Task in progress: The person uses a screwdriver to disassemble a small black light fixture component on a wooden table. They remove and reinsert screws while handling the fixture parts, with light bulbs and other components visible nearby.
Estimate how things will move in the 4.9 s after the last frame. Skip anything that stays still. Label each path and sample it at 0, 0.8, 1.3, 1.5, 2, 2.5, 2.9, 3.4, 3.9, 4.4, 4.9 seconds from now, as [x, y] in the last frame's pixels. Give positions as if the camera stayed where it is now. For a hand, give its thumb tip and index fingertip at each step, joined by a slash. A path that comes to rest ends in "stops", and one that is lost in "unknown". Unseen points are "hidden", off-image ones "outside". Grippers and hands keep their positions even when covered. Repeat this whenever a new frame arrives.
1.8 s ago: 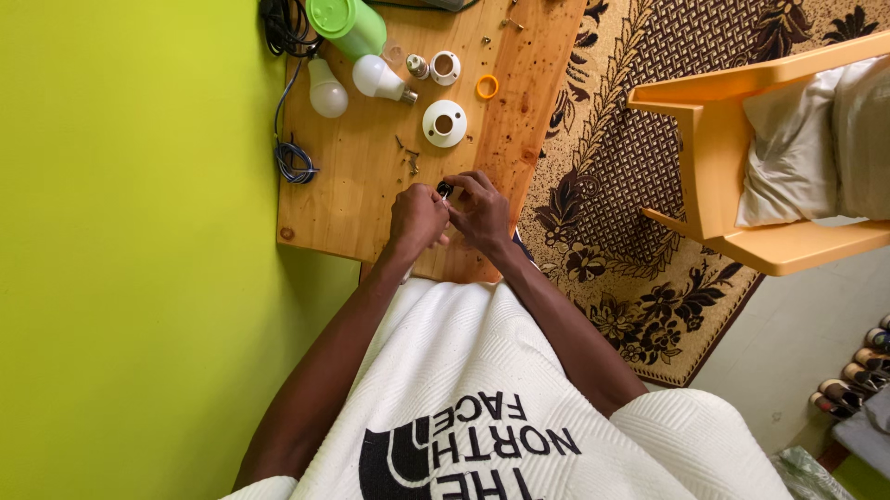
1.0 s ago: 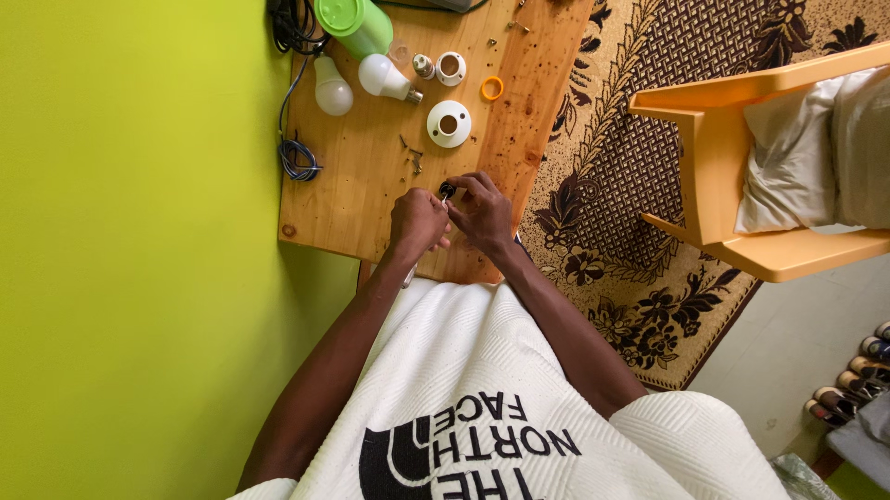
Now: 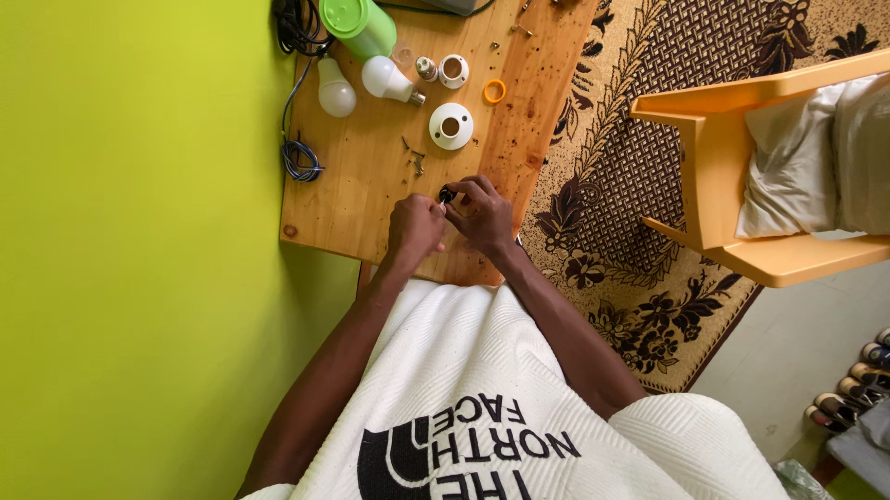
thin silver screwdriver: [426, 237] [426, 237] [426, 237] [420, 234] [431, 239] [421, 219] [430, 226] [428, 217] [435, 217] [442, 215] [429, 252]
small black lamp socket insert: [448, 194] [448, 193] [452, 191] [461, 182] [454, 184] [452, 194] [451, 194] [447, 195] [460, 189] [472, 183] [470, 185]
left hand: [443, 206]/[444, 218] [446, 207]/[446, 223] [445, 209]/[442, 218] [437, 209]/[436, 208] [444, 213]/[442, 201] [448, 188]/[428, 177] [459, 206]/[454, 179] [454, 201]/[437, 186] [462, 201]/[455, 175] [473, 196]/[460, 161] [431, 226]/[425, 225]
right hand: [444, 207]/[453, 187] [446, 205]/[453, 185] [450, 201]/[456, 182] [457, 189]/[464, 173] [450, 196]/[457, 176] [457, 196]/[453, 179] [465, 180]/[444, 172] [489, 179]/[491, 166] [495, 196]/[496, 186] [485, 196]/[486, 183] [492, 195]/[494, 188]

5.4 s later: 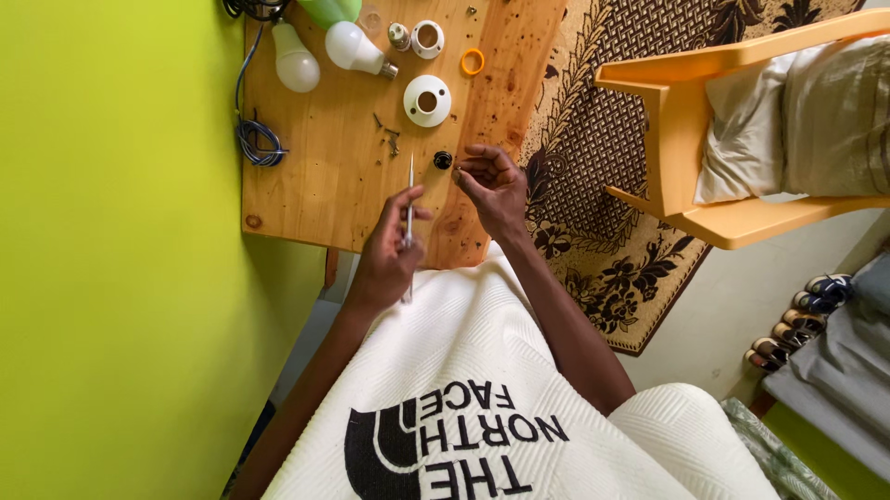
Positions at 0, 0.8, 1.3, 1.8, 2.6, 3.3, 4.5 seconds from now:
thin silver screwdriver: [409, 226] [410, 181] stops
tiny terminal screw: [456, 169] hidden hidden hidden [434, 166] stops
long dark screw: [377, 119] [377, 119] [377, 119] [377, 119] [377, 119] [392, 112] [364, 91]
left hand: [419, 245]/[419, 193] [438, 182]/[431, 183] [439, 173]/[436, 171] [438, 173]/[437, 164] [432, 171]/[427, 166] [433, 169]/[429, 166] [433, 163]/[430, 164]
right hand: [458, 174]/[468, 148] [445, 191]/[461, 150] [440, 175]/[455, 154] stops

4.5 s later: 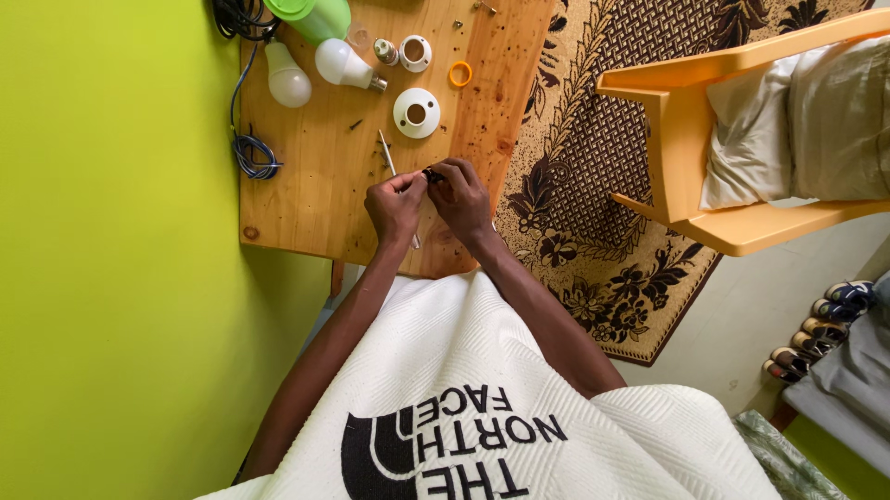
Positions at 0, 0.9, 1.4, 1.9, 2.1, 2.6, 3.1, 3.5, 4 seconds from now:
thin silver screwdriver: [399, 190] [394, 188] [389, 202] [395, 211] [396, 217] [390, 220] [393, 225] [395, 220] [417, 222]
small black lamp socket insert: [434, 175] [433, 173] [434, 173] [434, 170] [434, 171] [443, 175] [460, 178] [458, 174] [515, 165]
left hand: [421, 174]/[419, 175] [416, 170]/[415, 175] [413, 196]/[411, 180] [408, 196]/[408, 170] [403, 204]/[392, 178] [397, 210]/[392, 192] [400, 212]/[394, 193] [402, 205]/[399, 188] [430, 199]/[425, 197]
right hand: [431, 184]/[438, 166] [430, 185]/[438, 165] [433, 184]/[435, 160] [434, 183]/[438, 158] [435, 184]/[438, 159] [440, 187]/[441, 158] [450, 184]/[461, 165] [448, 182]/[455, 157] [528, 169]/[514, 161]

